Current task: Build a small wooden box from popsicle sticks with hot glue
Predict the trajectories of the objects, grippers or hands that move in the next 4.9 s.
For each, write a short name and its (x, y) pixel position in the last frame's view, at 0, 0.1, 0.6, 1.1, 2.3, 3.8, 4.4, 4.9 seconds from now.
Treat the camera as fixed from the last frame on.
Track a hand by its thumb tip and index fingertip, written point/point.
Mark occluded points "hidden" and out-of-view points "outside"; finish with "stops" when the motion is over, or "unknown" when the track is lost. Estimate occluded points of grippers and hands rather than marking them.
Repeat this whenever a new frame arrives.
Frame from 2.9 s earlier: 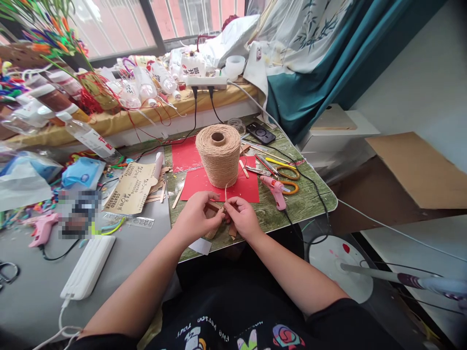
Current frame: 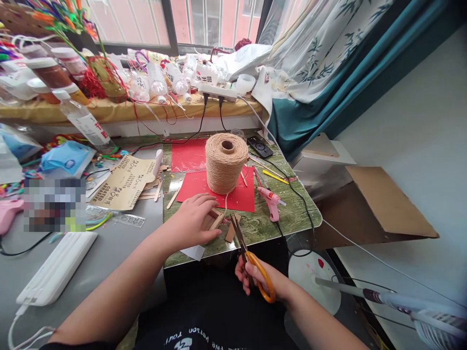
orange-handled scissors: (250, 260) (246, 257) (237, 265) (236, 265) (246, 238) (244, 233) stops
right hand: (246, 264)/(242, 268) (240, 263)/(238, 267) (228, 269)/(231, 267) (226, 268)/(230, 265) (247, 248)/(254, 239) (249, 239)/(256, 236) (251, 237)/(256, 234) (253, 235)/(258, 238)

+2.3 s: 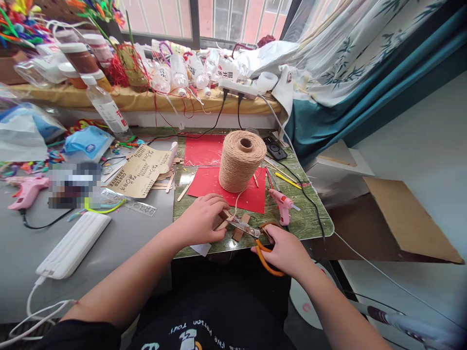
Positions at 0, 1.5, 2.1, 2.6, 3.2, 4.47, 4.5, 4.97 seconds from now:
orange-handled scissors: (259, 238) (259, 233) (260, 233) (261, 233) (304, 218) (322, 198) (321, 199) (331, 204)
left hand: (223, 228)/(231, 212) (224, 226)/(230, 206) (224, 226)/(230, 207) (224, 227)/(231, 206) (230, 232)/(229, 209) (233, 210)/(227, 216) stops
right hand: (255, 248)/(264, 240) (258, 239)/(265, 237) (259, 238)/(265, 236) (261, 236)/(267, 240) (291, 219)/(299, 221) (313, 206)/(313, 204) (312, 205)/(312, 204) (284, 209)/(289, 196)

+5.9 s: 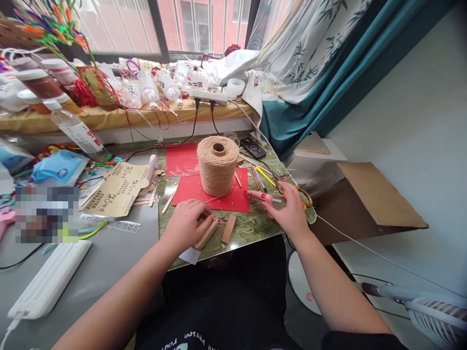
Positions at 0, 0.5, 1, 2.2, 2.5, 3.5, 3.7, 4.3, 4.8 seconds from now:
twine-wrapped popsicle stick box: (206, 230) (206, 230) (205, 228) (209, 220) stops
left hand: (212, 216)/(209, 217) (209, 211)/(208, 215) (204, 208)/(207, 209) (215, 224)/(211, 210) stops

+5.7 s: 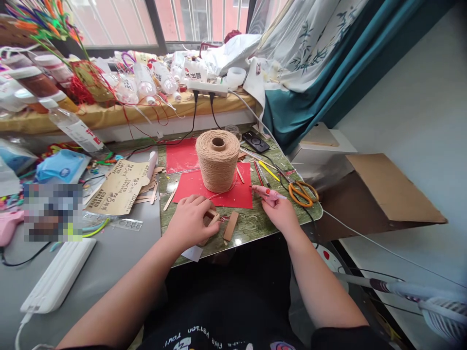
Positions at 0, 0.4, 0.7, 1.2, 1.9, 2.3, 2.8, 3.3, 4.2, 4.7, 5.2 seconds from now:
pink hot glue gun: (259, 214) (255, 223) (251, 224) (250, 224) (259, 210) (279, 198) hidden hidden (270, 205) stops
twine-wrapped popsicle stick box: (210, 221) (210, 218) (210, 218) (210, 219) (211, 219) (210, 220) (207, 226) (199, 221) stops
left hand: (218, 219)/(213, 215) (217, 219)/(214, 214) (217, 219)/(214, 215) (217, 219)/(214, 216) (217, 219)/(213, 216) (220, 220)/(212, 215) (211, 205)/(212, 210) (186, 200)/(188, 200) (192, 232)/(191, 206) (191, 221)/(191, 206) (182, 213)/(190, 206)

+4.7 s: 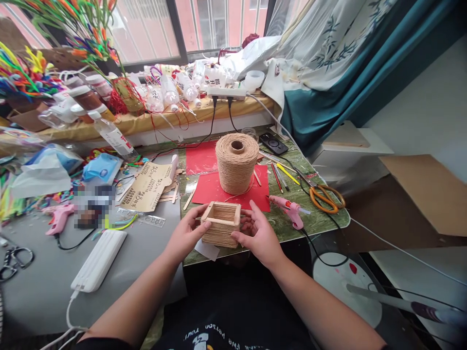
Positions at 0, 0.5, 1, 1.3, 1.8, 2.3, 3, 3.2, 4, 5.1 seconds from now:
left hand: (210, 221)/(210, 206) (203, 212)/(209, 206) (195, 211)/(213, 212) (200, 212)/(222, 213) (203, 214)/(224, 212) (202, 212)/(220, 208) (203, 212)/(222, 213) (205, 213)/(225, 213) (199, 216)/(198, 213) (231, 252)/(240, 221)
right hand: (231, 233)/(250, 198) (237, 230)/(242, 204) (237, 235)/(239, 215) (239, 238)/(240, 224) (245, 231)/(241, 219) (244, 233)/(241, 213) (242, 230)/(241, 229) (238, 233)/(243, 210) (263, 226)/(260, 222) unknown

